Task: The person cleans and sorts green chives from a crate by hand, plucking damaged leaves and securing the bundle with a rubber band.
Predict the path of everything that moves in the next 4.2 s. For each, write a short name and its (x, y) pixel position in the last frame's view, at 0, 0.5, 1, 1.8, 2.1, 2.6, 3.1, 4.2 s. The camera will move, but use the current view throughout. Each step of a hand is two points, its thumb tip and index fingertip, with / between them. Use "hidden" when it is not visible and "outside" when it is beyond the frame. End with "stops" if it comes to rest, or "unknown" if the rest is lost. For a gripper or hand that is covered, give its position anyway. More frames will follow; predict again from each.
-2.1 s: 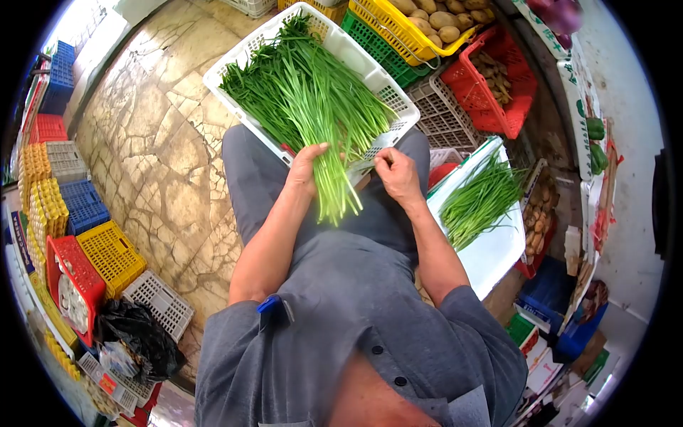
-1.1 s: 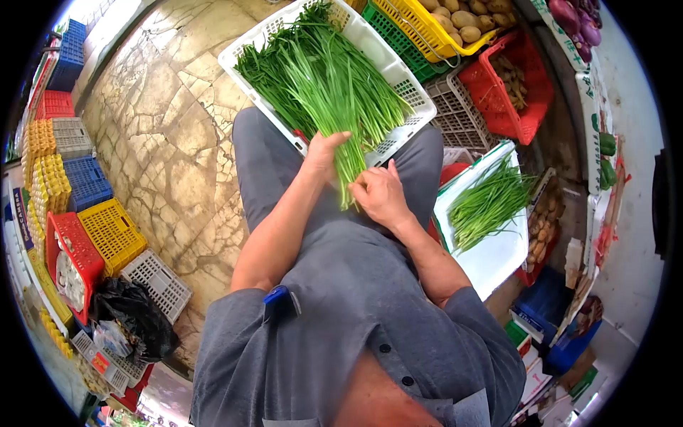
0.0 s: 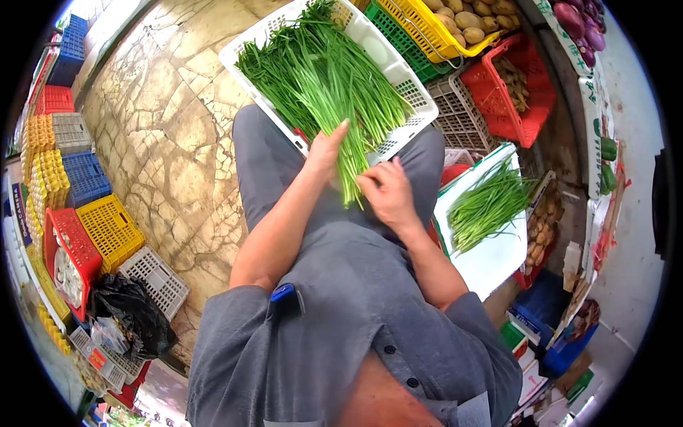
large bunch of green chives: (339, 123) (341, 119) (335, 117) (342, 118) (348, 118) (349, 120) (348, 119) (345, 110)
left hand: (345, 122)/(352, 119) (335, 117)/(350, 118) (342, 126)/(346, 120) (347, 134)/(353, 126) (349, 131)/(356, 126) (347, 135)/(355, 127) (344, 133)/(353, 124) (344, 140)/(355, 133)
right hand: (364, 175)/(368, 176) (368, 163)/(370, 168) (419, 161)/(414, 162) (365, 163)/(362, 159) (372, 162)/(368, 163) (367, 162)/(367, 160) (375, 162)/(368, 162) (359, 126)/(369, 126)

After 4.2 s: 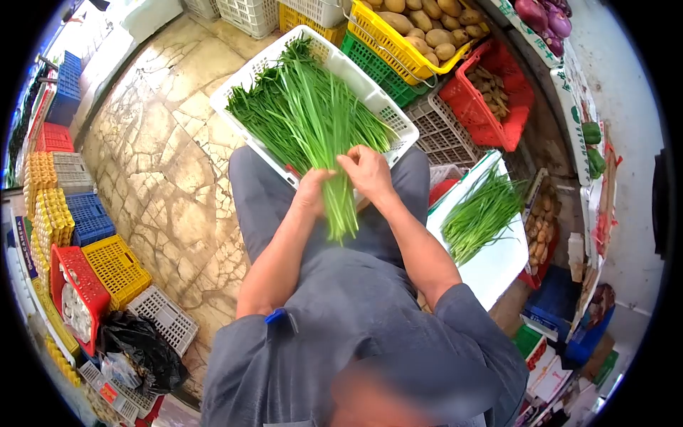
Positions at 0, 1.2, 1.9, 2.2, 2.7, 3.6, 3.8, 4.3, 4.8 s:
large bunch of green chives: (329, 144) (325, 156) (324, 154) (321, 149) (330, 146) (342, 150) (340, 154) stops
few damaged chive leaves: hidden (386, 185) (394, 226) (462, 214) hidden hidden hidden hidden hidden
left hand: (330, 172)/(341, 164) (333, 167)/(341, 156) (329, 163)/(335, 155) (326, 162)/(333, 155) (344, 170)/(346, 156) (338, 170)/(329, 160) (340, 172)/(329, 160) (336, 170)/(341, 165) (333, 167)/(341, 165)
right hand: (342, 158)/(352, 156) (401, 170)/(399, 175) (414, 214)/(412, 219) (494, 201)/(489, 200) (460, 155)/(465, 151) (356, 199)/(349, 196) (359, 198)/(353, 195) (352, 196)/(346, 193) (355, 190)/(350, 185)

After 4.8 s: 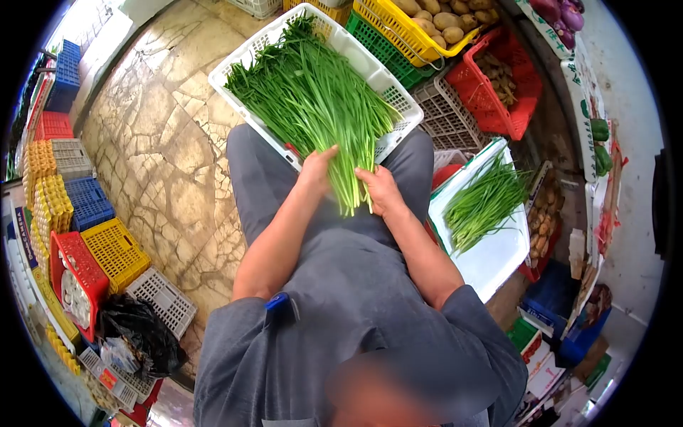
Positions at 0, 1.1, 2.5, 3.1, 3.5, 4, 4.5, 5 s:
large bunch of green chives: (344, 135) (346, 126) (490, 212) (497, 200) hidden hidden hidden hidden
small bunch of green chives: hidden hidden hidden hidden (349, 97) (348, 92) (348, 90) (349, 119)
left hand: (334, 146)/(342, 144) (328, 109)/(340, 103) (301, 104)/(310, 104) (306, 115)/(309, 114) (311, 130)/(312, 128) (307, 131)/(310, 127) (324, 132)/(327, 132) (351, 142)/(358, 139)
right hand: (356, 170)/(351, 165) (390, 208)/(391, 190) (470, 244)/(473, 240) (496, 212)/(502, 208) (361, 131)/(364, 129) (362, 129)/(369, 121) (377, 132)/(372, 130) (374, 168)/(361, 168)

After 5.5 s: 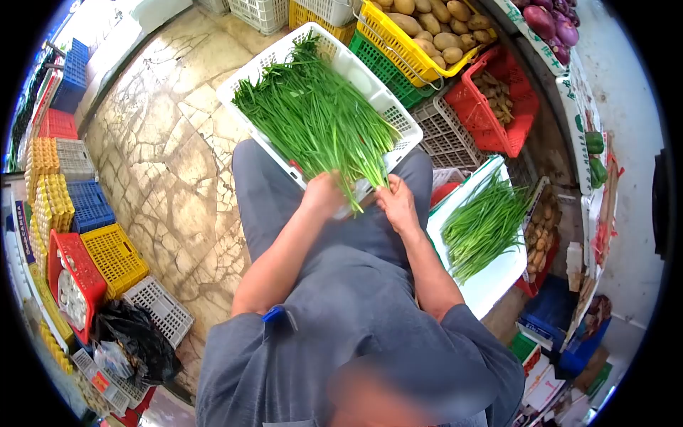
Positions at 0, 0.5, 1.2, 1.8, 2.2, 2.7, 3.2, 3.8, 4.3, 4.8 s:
small bunch of green chives: (357, 144) (359, 147) (355, 153) (358, 160) (359, 158) (359, 157) (357, 153) (351, 149) stops
wilted chive leaf: hidden hidden hidden hidden hidden hidden hidden hidden (393, 134) (367, 130)
left hand: (342, 181)/(344, 179) (341, 171)/(341, 169) (339, 167)/(344, 170) (346, 175)/(352, 178) (339, 169)/(346, 173) (341, 171)/(347, 171) (340, 172)/(348, 171) (334, 168)/(344, 167) (336, 168)/(341, 167) (331, 165)/(333, 165)
right hand: (382, 187)/(386, 178) (363, 188)/(366, 178) (368, 193)/(367, 193) (359, 205)/(358, 200) (360, 195)/(356, 197) (360, 188)/(352, 187) (360, 184)/(347, 178) (369, 190)/(367, 196) (392, 191)/(391, 195) (361, 182)/(358, 181)

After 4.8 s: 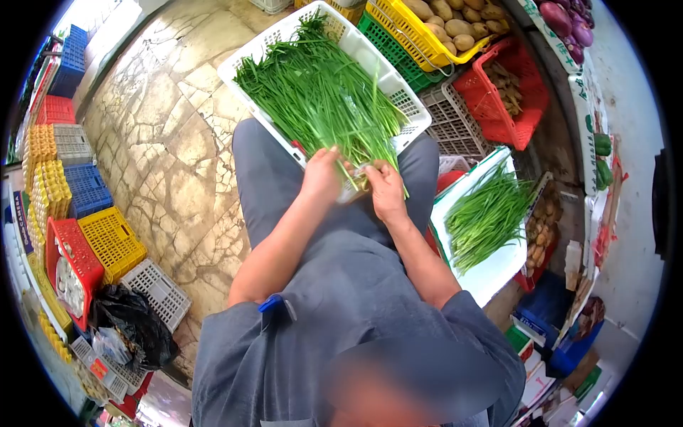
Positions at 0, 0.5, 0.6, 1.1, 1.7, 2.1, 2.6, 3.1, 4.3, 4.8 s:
small bunch of green chives: (357, 133) (363, 133) (362, 132) (361, 131) (357, 135) (353, 135) (348, 134) (342, 122) (292, 123) (250, 106)
wilted chive leaf: (376, 112) (493, 123) hidden hidden hidden hidden hidden hidden hidden hidden
few long chive stalks: hidden hidden hidden hidden hidden (379, 182) (413, 186) (507, 163) hidden hidden
left hand: (336, 147)/(338, 147) (334, 142)/(334, 146) (336, 144)/(335, 149) (335, 145)/(334, 150) (357, 155)/(356, 164) (364, 165)/(358, 171) (361, 158)/(353, 169) (364, 140)/(363, 147) (302, 153)/(309, 140) (272, 132)/(281, 114)
right hand: (368, 166)/(365, 165) (465, 161)/(464, 160) (453, 165)/(464, 159) (399, 170)/(402, 173) (397, 173)/(397, 175) (407, 181)/(405, 181) (490, 177)/(487, 175) (581, 193)/(583, 188) (444, 165)/(449, 158) (409, 173)/(418, 167)

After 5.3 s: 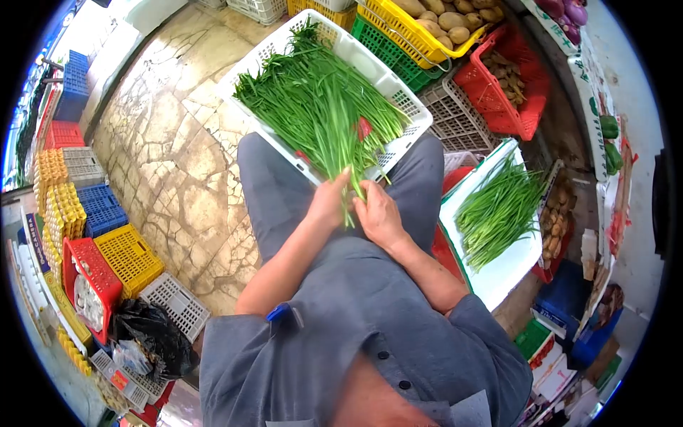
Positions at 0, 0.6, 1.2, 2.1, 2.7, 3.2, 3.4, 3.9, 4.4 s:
small bunch of green chives: (335, 144) (337, 149) (335, 148) (301, 139) (300, 138) (299, 137) (309, 139) (328, 147) (328, 147)
wilted chive leaf: hidden hidden (369, 162) (474, 153) hidden hidden hidden hidden hidden
left hand: (345, 169)/(351, 173) (343, 172)/(350, 170) (342, 173)/(346, 166) (300, 161)/(312, 157) (303, 163)/(308, 157) (303, 162)/(308, 158) (316, 166)/(322, 169) (348, 175)/(350, 165) (346, 174)/(348, 164)
right hand: (357, 198)/(364, 184) (359, 181)/(364, 187) (359, 172)/(360, 180) (497, 174)/(492, 173) (369, 163)/(370, 161) (353, 186)/(366, 185) (367, 176)/(374, 183) (349, 183)/(353, 178) (354, 185)/(359, 176)

